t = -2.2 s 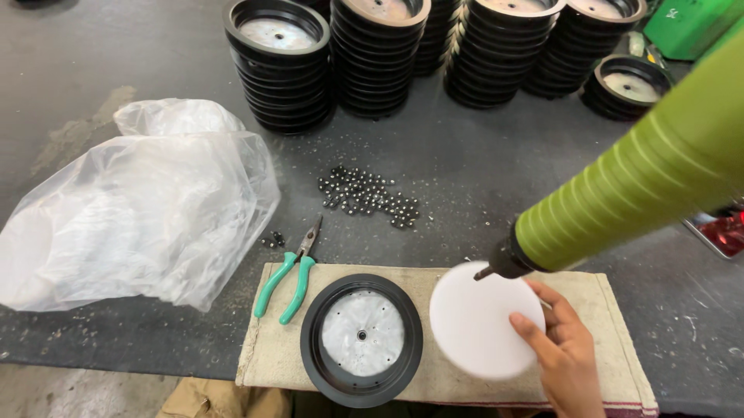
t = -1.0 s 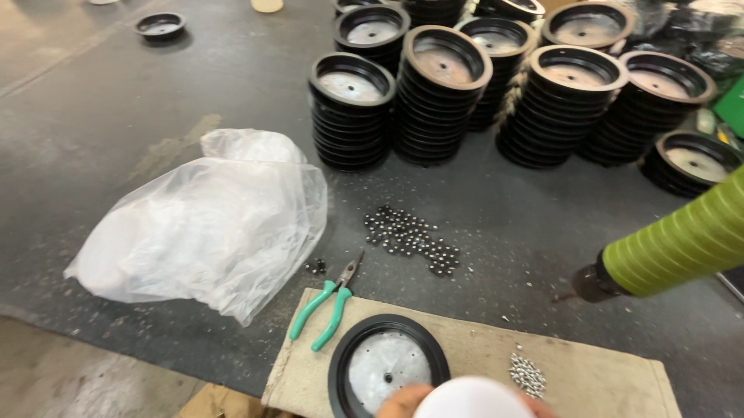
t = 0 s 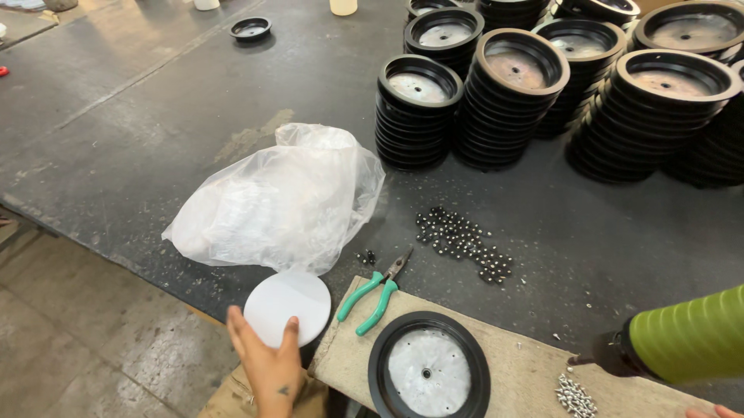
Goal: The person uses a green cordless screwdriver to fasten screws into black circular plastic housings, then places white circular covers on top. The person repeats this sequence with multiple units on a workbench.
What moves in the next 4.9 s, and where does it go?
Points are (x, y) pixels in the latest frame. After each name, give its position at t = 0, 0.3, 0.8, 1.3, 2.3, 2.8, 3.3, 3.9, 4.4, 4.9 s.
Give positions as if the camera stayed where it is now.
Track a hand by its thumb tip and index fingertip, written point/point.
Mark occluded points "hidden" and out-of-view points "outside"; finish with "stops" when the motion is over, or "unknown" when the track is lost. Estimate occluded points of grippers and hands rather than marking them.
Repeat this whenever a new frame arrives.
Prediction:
white circular cover: (287, 309) (297, 304) stops
white circular cover: hidden hidden hidden hidden hidden hidden hidden hidden (279, 208) outside
translucent plastic bag of covers: (277, 209) (277, 209) (277, 209) (277, 209) (255, 206) (253, 209) (247, 215) (254, 219) (244, 231) (277, 227)
left hand: (293, 321)/(242, 308) (315, 324)/(267, 300) (320, 315)/(294, 290) (382, 227)/(370, 203) (308, 198)/(265, 204) (267, 196)/(263, 178) (254, 202)/(258, 184) (310, 211)/(297, 191) (296, 203)/(284, 196) outside
right hand: (637, 390)/(654, 386) (670, 389)/(681, 386) (681, 410)/(684, 402) (675, 398)/(684, 390) (655, 387)/(668, 382) (659, 407)/(667, 399) (662, 406)/(671, 399) (658, 390)/(668, 389) (666, 395)/(675, 385) outside

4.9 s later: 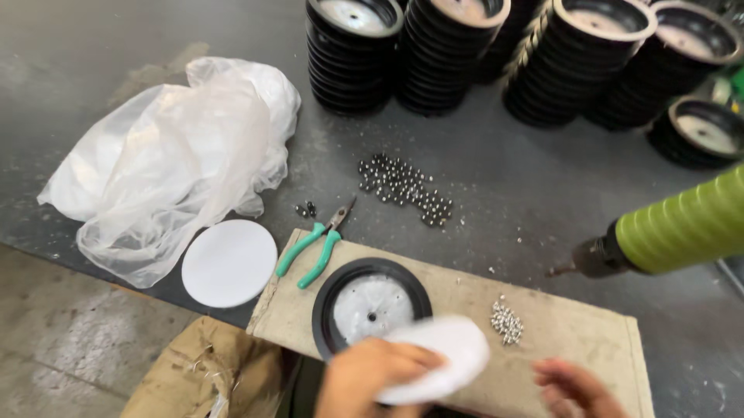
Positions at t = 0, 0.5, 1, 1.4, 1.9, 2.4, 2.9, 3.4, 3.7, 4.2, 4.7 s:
white circular cover: (436, 358) (430, 375) (433, 367) (444, 373) (436, 376) (427, 375) hidden hidden hidden (431, 347) hidden
black circular housing: (372, 309) (372, 309) (424, 308) (428, 340) (430, 354) (427, 352) (436, 376) (446, 383) (446, 383) (429, 332) (436, 371)
left hand: (416, 379)/(417, 371) (338, 307)/(352, 291) (413, 312)/(394, 293) (418, 378)/(415, 331) (416, 397)/(417, 341) (422, 414)/(414, 345) (420, 396)/(439, 346) (442, 414)/(441, 357) outside/(441, 359) (430, 353)/(419, 301) (442, 410)/(430, 346)
right hand: (543, 380)/(547, 352) (472, 402)/(476, 384) (478, 391)/(475, 375) (465, 384)/(482, 345) (435, 374)/(486, 343) (427, 373)/(485, 348) (447, 382)/(459, 345) (451, 386)/(465, 354) (451, 384)/(465, 354) (429, 357)/(453, 307) (435, 376)/(442, 338)

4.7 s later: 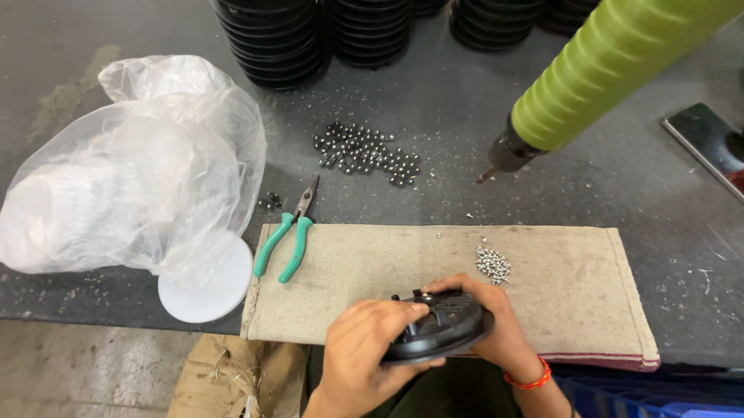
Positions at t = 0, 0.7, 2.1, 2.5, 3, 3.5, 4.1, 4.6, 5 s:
black circular housing: (432, 327) (441, 338) (446, 326) (437, 328) (435, 324) (449, 319) (444, 315) (448, 315) (452, 314)
green electric screwdriver: (599, 64) (599, 64) (599, 64) (599, 64) (599, 64) (599, 64) (743, 58) (681, 147) (669, 281)
left hand: (442, 365)/(416, 310) (449, 376)/(423, 323) (451, 362)/(435, 309) (456, 355)/(439, 307) (448, 349)/(439, 299) (446, 343)/(436, 297) (446, 340)/(434, 292) (452, 339)/(436, 292) (450, 337)/(441, 290)
right hand: (435, 330)/(434, 294) (437, 323)/(436, 295) (503, 309)/(500, 293) (475, 349)/(469, 331) (483, 344)/(461, 334) outside/(719, 240) outside/(714, 15) (626, 178)/(632, 142) (741, 293)/(714, 243)

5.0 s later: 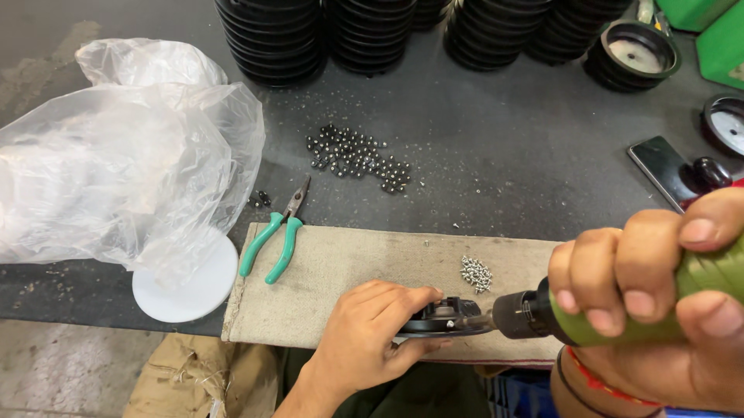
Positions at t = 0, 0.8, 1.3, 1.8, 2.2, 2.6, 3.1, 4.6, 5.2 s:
black circular housing: (442, 320) (443, 320) (442, 319) (443, 318) (442, 318) (443, 319) (443, 320) (411, 345) (411, 348)
green electric screwdriver: (639, 296) (637, 296) (631, 302) (629, 306) (630, 305) (625, 306) (629, 258) (594, 89) (594, 89)
left hand: (438, 343)/(433, 297) (443, 342)/(435, 295) (446, 343)/(435, 296) (444, 343)/(436, 296) (446, 343)/(437, 296) (449, 343)/(441, 296) (455, 345)/(440, 295) (415, 374)/(403, 321) (414, 366)/(406, 324)
right hand: (712, 308)/(689, 264) (701, 311)/(680, 266) (715, 317)/(695, 265) (702, 329)/(686, 273) (703, 327)/(689, 266) (675, 326)/(670, 263) (639, 270)/(624, 236) (414, 354)/(417, 315) (420, 349)/(417, 316)

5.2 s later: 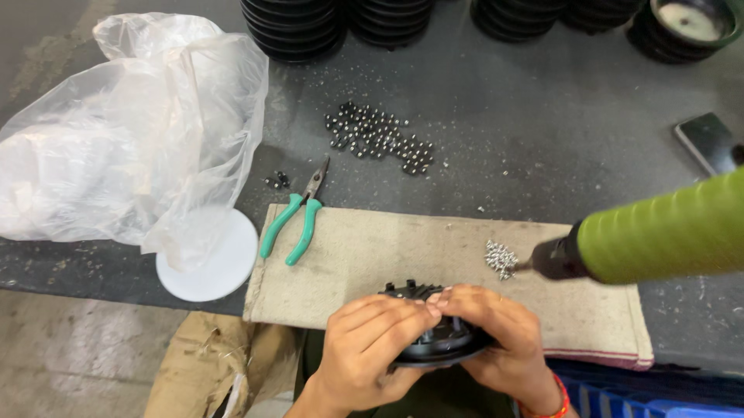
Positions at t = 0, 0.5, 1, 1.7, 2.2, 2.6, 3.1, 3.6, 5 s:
white circular cover: hidden (393, 284) hidden hidden hidden hidden hidden hidden (381, 257)
black circular housing: (434, 334) (394, 277) (429, 319) (438, 336) (438, 331) (439, 329) (438, 328) (432, 327) (383, 260)
green electric screwdriver: (657, 236) (657, 236) (657, 236) (657, 236) (657, 236) (657, 236) (657, 236) (657, 236) (706, 162)
left hand: (436, 352)/(430, 310) (374, 287)/(361, 246) (427, 346)/(413, 296) (451, 380)/(426, 322) (451, 376)/(427, 317) (451, 374)/(427, 316) (453, 374)/(429, 316) (443, 367)/(422, 311) (329, 248)/(346, 234)
right hand: (442, 335)/(441, 302) (424, 299)/(438, 254) (432, 333)/(439, 290) (443, 331)/(445, 299) (442, 329)/(445, 298) (443, 330)/(447, 297) (444, 324)/(446, 296) (535, 347)/(501, 271) (647, 175)/(671, 157)

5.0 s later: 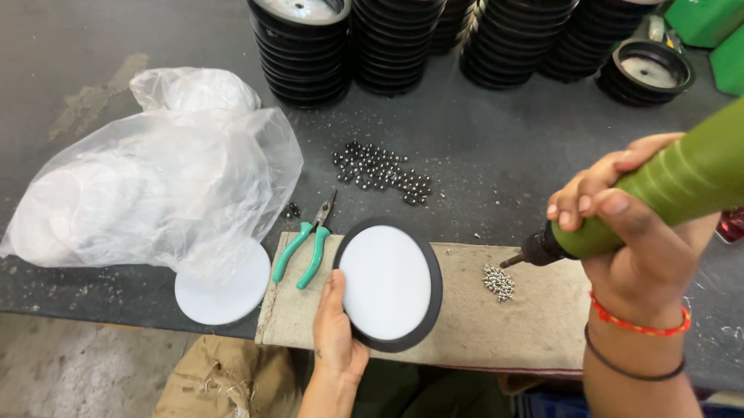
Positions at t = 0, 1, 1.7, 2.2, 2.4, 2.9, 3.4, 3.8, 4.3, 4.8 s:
black circular housing: (387, 286) (436, 277) (422, 306) (421, 301) stops
green electric screwdriver: (657, 186) (703, 243) (640, 246) (624, 257) (626, 257) (614, 263) (608, 258) (613, 258) (613, 250) (617, 241)
left hand: (336, 274)/(351, 262) (439, 297)/(399, 279) (410, 332)/(405, 289) (413, 325)/(404, 284) (415, 325)/(406, 283) (412, 324)/(402, 282) stops
right hand: (609, 196)/(628, 182) (725, 264)/(710, 228) (639, 262)/(626, 226) (632, 280)/(621, 238) (633, 281)/(619, 240) (634, 285)/(619, 240) (640, 277)/(621, 234) (641, 282)/(623, 238) (610, 273)/(604, 233) (589, 266)/(587, 226)

